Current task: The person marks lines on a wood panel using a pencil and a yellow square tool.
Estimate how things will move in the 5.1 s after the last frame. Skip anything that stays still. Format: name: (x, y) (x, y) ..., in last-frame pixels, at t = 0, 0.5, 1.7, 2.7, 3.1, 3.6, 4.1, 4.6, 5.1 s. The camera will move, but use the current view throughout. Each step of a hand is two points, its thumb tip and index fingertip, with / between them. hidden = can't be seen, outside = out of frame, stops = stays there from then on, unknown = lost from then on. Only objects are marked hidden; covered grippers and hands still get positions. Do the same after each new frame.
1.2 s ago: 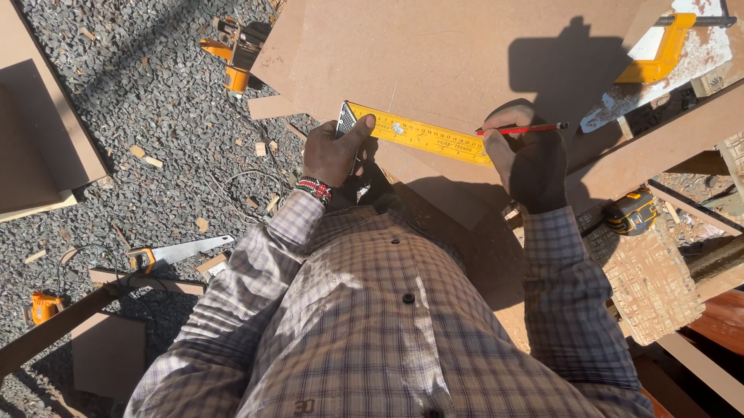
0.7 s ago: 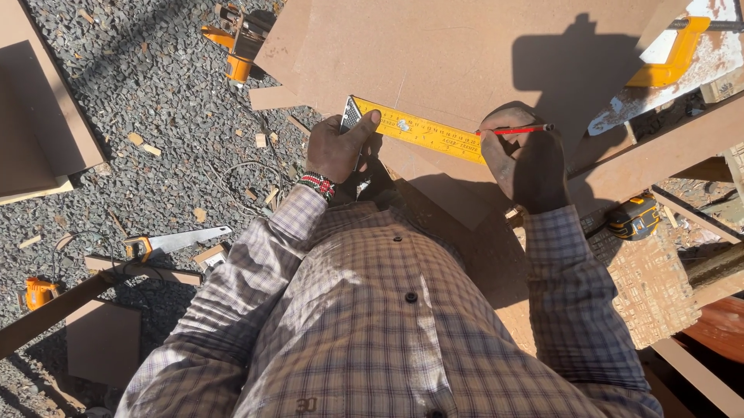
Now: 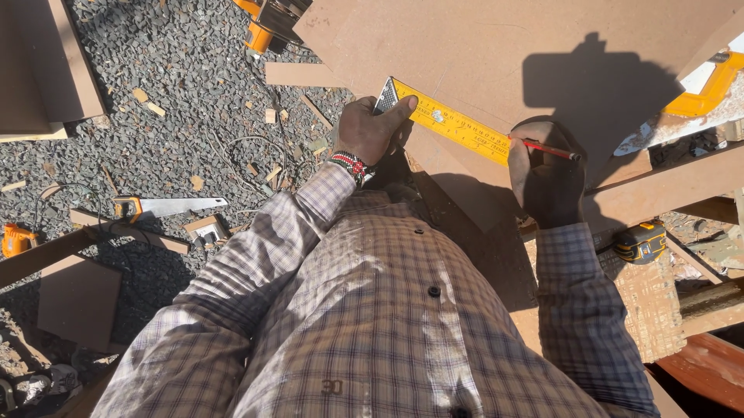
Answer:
yellow try square: (448, 123) (444, 122) (444, 168) (451, 110) (446, 110) (444, 108) (495, 88) (445, 107) (398, 106)
red pencil: (544, 149) (519, 131) (620, 173) (481, 82) (465, 77) (463, 73) (427, 85) (464, 64) (637, 197)
left hand: (408, 101)/(396, 113) (409, 103)/(395, 112) (393, 152)/(395, 167) (419, 120)/(431, 137) (418, 119)/(424, 132) (416, 118)/(421, 134) (418, 118)/(419, 136) (415, 117)/(422, 129) (386, 143)/(365, 155)
right hand: (519, 136)/(515, 137) (491, 126)/(484, 126) (579, 155)/(574, 153) (455, 93)/(448, 105) (443, 91)/(438, 106) (445, 90)/(438, 105) (406, 105)/(411, 120) (443, 88)/(453, 111) (603, 157)/(593, 141)

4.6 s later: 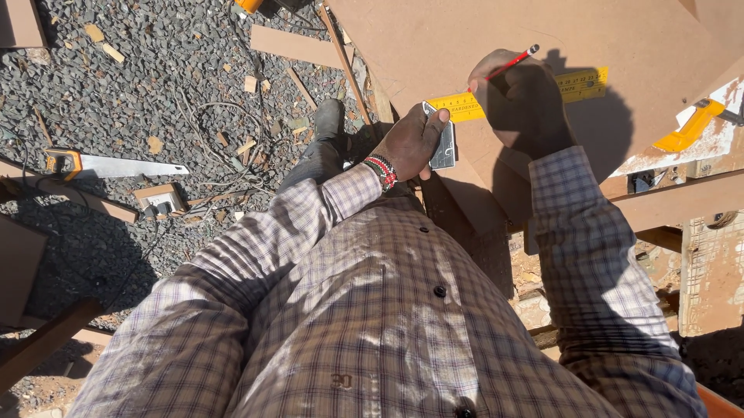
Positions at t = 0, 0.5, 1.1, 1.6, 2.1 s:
yellow try square: (474, 106) (473, 97) (490, 89) (494, 94) (520, 119)
red pencil: (506, 66) (657, 219) (509, 213) (528, 217) (592, 212)
left hand: (446, 111)/(443, 125) (452, 134)/(424, 143) (527, 188)/(518, 166) (461, 212)/(507, 165) (471, 207)/(515, 162)
right hand: (479, 86)/(483, 112) (633, 178)/(623, 162) (495, 208)/(508, 172) (519, 205)/(531, 177) (593, 195)/(574, 165)

